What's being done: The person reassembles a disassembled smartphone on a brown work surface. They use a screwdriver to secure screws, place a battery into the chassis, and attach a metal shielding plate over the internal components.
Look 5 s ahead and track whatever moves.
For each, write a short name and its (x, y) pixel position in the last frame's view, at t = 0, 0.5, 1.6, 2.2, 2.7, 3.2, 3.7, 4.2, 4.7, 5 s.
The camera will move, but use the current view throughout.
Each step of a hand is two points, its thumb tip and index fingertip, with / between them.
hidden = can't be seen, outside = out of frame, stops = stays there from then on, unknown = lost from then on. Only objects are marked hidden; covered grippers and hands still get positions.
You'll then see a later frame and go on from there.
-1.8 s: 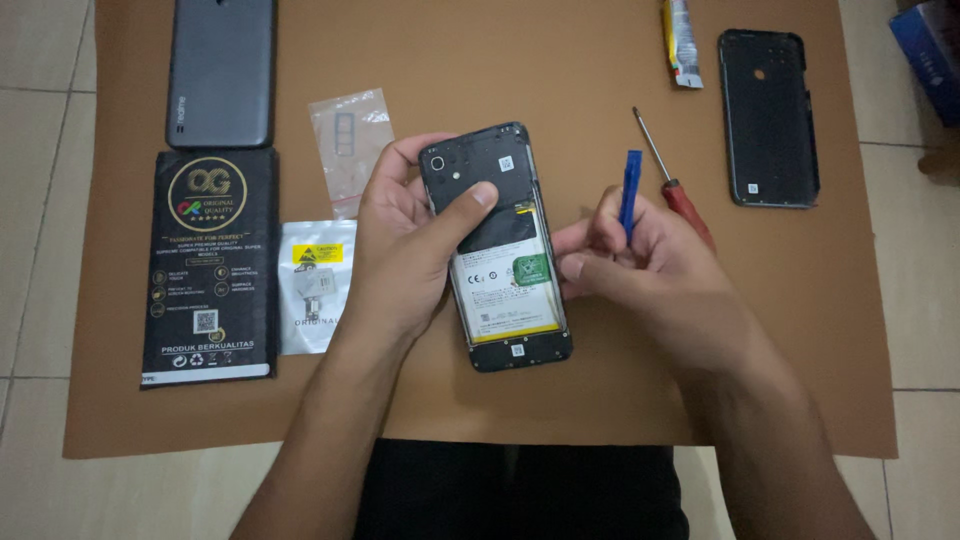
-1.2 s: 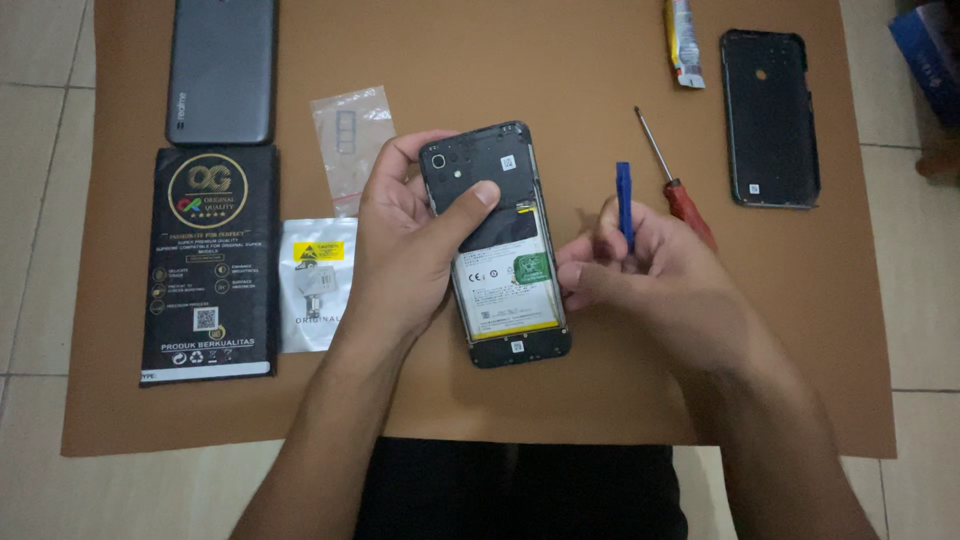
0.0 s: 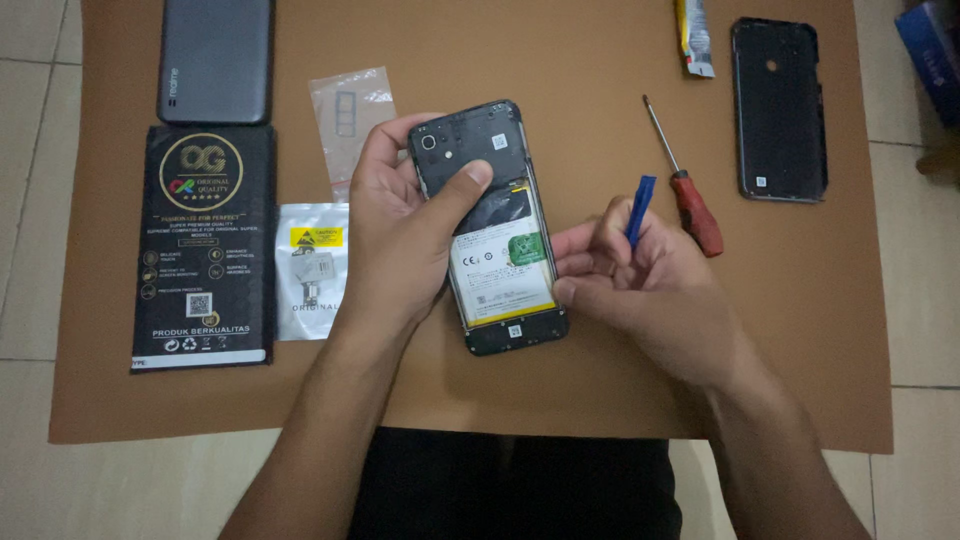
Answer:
opened smartphone with exposed battery: (489, 228) (486, 227) (492, 226) (493, 231) (502, 244) (497, 250) (508, 260) (519, 258) (492, 244) (503, 250)
blue plastic pry tool: (639, 210) (636, 229) (640, 214) (626, 191) (634, 164) (619, 100) (600, 55) stops
left hand: (480, 168)/(448, 126) (480, 167)/(442, 120) (484, 169)/(447, 120) (492, 175)/(455, 119) (511, 188)/(479, 128) (504, 192)/(477, 140) (519, 203)/(502, 153) (488, 183)/(495, 135) (475, 234)/(466, 183) (506, 252)/(483, 190)
right hand: (569, 285)/(613, 259) (564, 283)/(611, 264) (572, 281)/(617, 265) (565, 241)/(603, 235) (569, 206)/(609, 210) (616, 115)/(646, 129) (539, 169)/(534, 141) (549, 166)/(543, 142) (515, 151)/(510, 139) (509, 156)/(538, 158)

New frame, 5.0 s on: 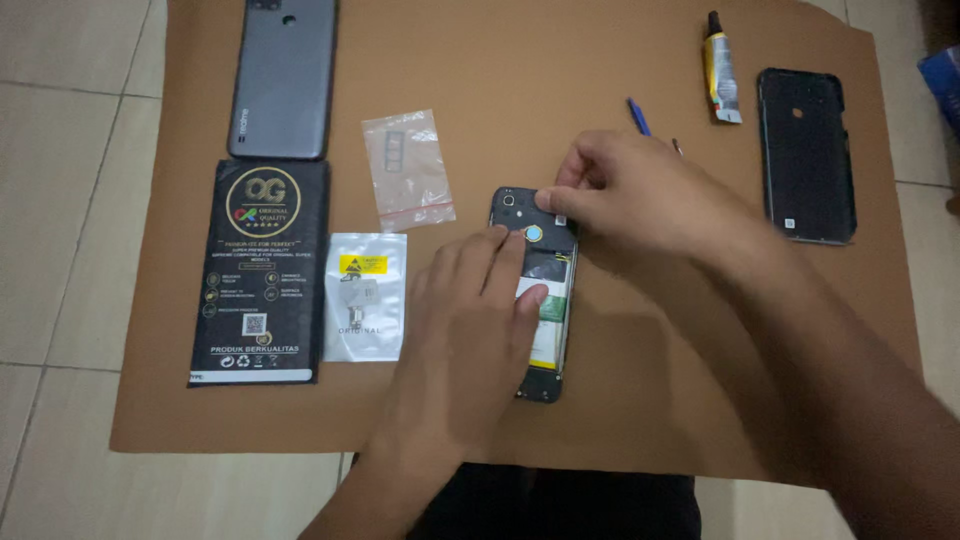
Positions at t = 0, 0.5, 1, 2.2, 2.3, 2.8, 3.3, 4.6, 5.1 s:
opened smartphone with exposed battery: (537, 288) (530, 286) (534, 288) (559, 284) (556, 281) (546, 283) stops
red-handled screwdriver: (677, 145) hidden hidden (756, 222) (741, 231) (747, 272) (741, 269) (714, 299) (675, 304)
left hand: (541, 291)/(521, 233) (549, 294)/(514, 234) (559, 287)/(514, 228) (659, 354)/(564, 246) (636, 353)/(565, 236) (596, 353)/(546, 239) (610, 379)/(565, 281) (578, 328)/(557, 293) (547, 307)/(538, 296)
right hand: (543, 199)/(570, 201) (556, 183)/(566, 193) (629, 162)/(604, 155) (772, 241)/(791, 224) (774, 251)/(805, 230) (817, 258)/(820, 258) (803, 261)/(811, 257) (787, 294)/(779, 290) (743, 297)/(735, 293)

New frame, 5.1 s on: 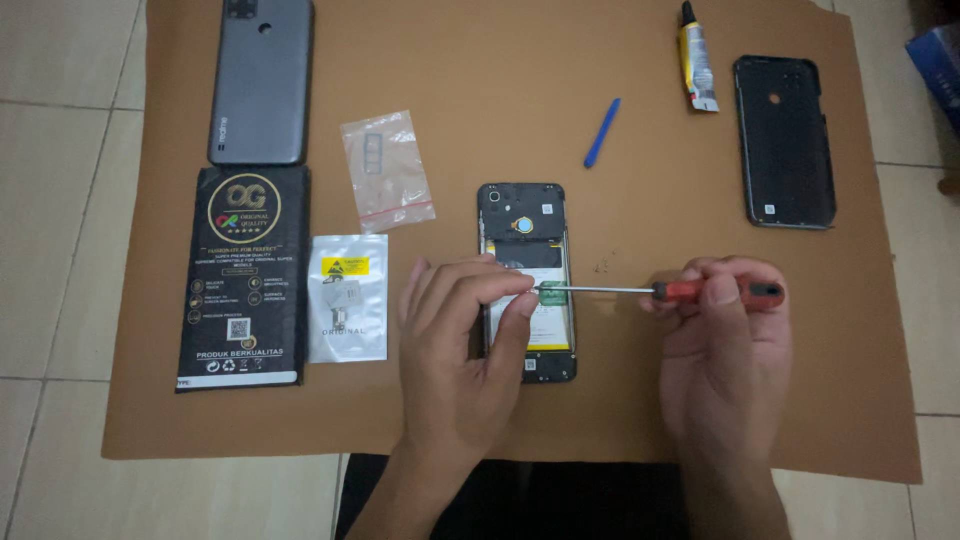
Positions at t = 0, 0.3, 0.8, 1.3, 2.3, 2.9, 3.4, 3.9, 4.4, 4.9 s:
red-handled screwdriver: (662, 291) (662, 291) (662, 291) (666, 295) (673, 296) (672, 295) (645, 217) (631, 195) (626, 191) (622, 185)
left hand: (529, 297)/(520, 287) (524, 295)/(518, 286) (522, 293)/(518, 285) (524, 293)/(521, 289) (525, 297)/(527, 289) (527, 299)/(527, 290) (520, 280)/(505, 231) (528, 286)/(513, 239) stops
right hand: (728, 281)/(720, 277) (725, 284)/(719, 277) (722, 288)/(730, 279) (718, 296)/(732, 286) (728, 300)/(741, 288) (711, 290)/(751, 268) (655, 210)/(701, 176) (604, 204)/(643, 176) (594, 203)/(630, 178) (576, 199)/(618, 167)

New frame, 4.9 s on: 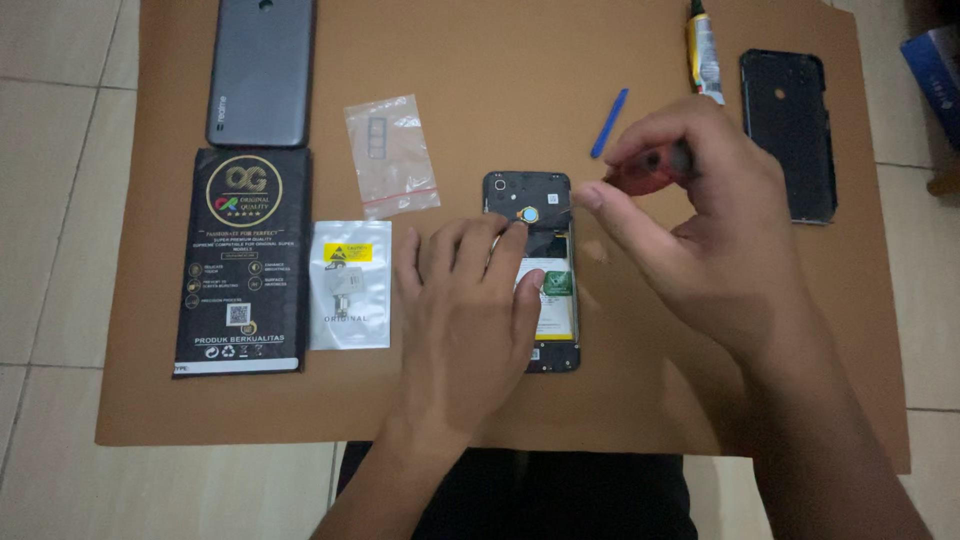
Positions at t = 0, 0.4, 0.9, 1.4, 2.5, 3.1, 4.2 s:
red-handled screwdriver: (630, 175) (589, 175) (557, 163) (573, 155) (563, 158) (561, 164) (575, 169)
left hand: (538, 276)/(518, 227) (532, 239)/(532, 205) (535, 216)/(540, 206) (548, 208)/(548, 194) (545, 206)/(537, 195) (546, 208)/(538, 198) (551, 216)/(542, 208)
right hand: (584, 190)/(626, 158) (522, 203)/(574, 153) (581, 178)/(559, 117) (573, 188)/(561, 116) (571, 187)/(549, 149) (571, 185)/(553, 152) (594, 174)/(585, 125)

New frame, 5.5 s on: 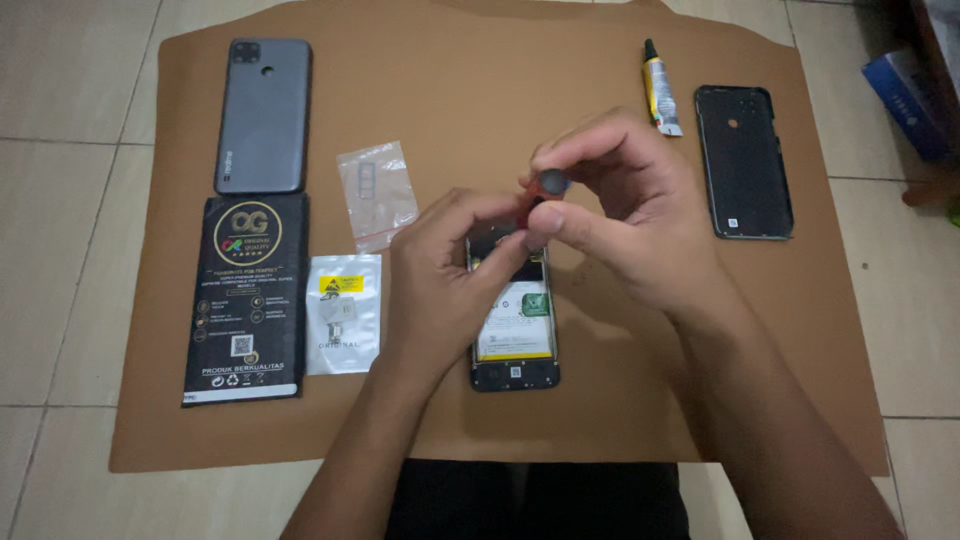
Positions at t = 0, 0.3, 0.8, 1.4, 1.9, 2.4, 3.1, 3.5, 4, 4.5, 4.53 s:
left hand: (533, 233)/(519, 205) (532, 234)/(528, 209) (534, 235)/(525, 219) (538, 229)/(530, 214) (536, 233)/(528, 219) (543, 235)/(528, 219) (538, 236)/(538, 208) (536, 232)/(524, 213) stops
right hand: (541, 216)/(551, 175) (557, 203)/(535, 162) (555, 211)/(530, 171) (560, 204)/(539, 167) (556, 216)/(534, 174) (562, 221)/(537, 174) (559, 221)/(547, 164) (546, 217)/(531, 163) (548, 218)/(525, 158) (531, 227)/(540, 175) (531, 227)/(540, 173)

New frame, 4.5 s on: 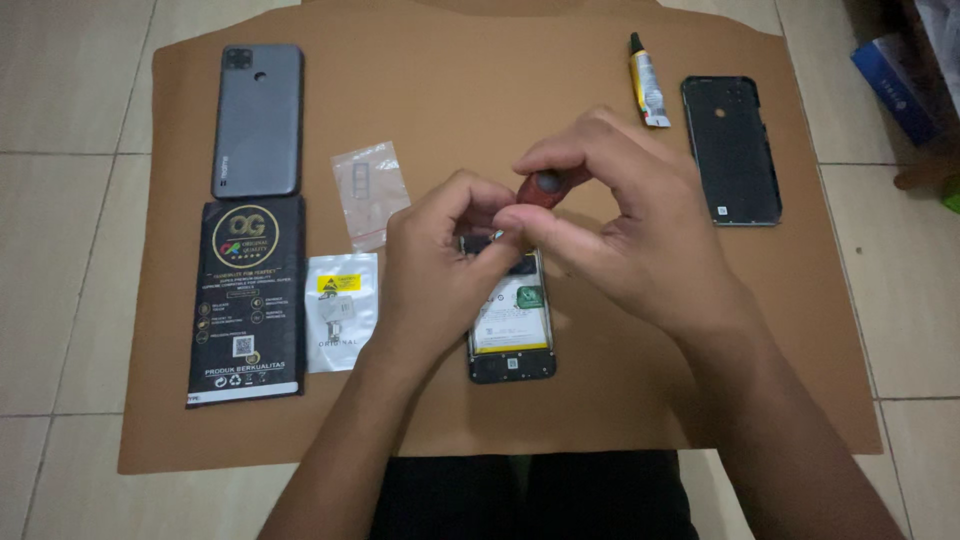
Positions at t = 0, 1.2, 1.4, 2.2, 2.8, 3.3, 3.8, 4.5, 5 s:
red-handled screwdriver: (535, 193) (702, 211) (695, 214) (691, 215) (703, 231) (689, 240) (691, 233) (794, 148) (633, 136)
left hand: (530, 221)/(514, 207) (499, 271)/(499, 229) (501, 263)/(501, 225) (502, 253)/(505, 234) (529, 321)/(507, 259) (532, 322)/(509, 258) (519, 305)/(510, 248) (493, 179)/(506, 167) (516, 188)/(514, 155)
right hand: (516, 220)/(522, 166) (782, 200)/(781, 199) (778, 199)/(777, 199) (767, 199)/(770, 199) (785, 198)/(773, 205) (762, 199)/(748, 210) (773, 192)/(756, 205) (914, 73)/(852, 110) (703, 73)/(674, 105)

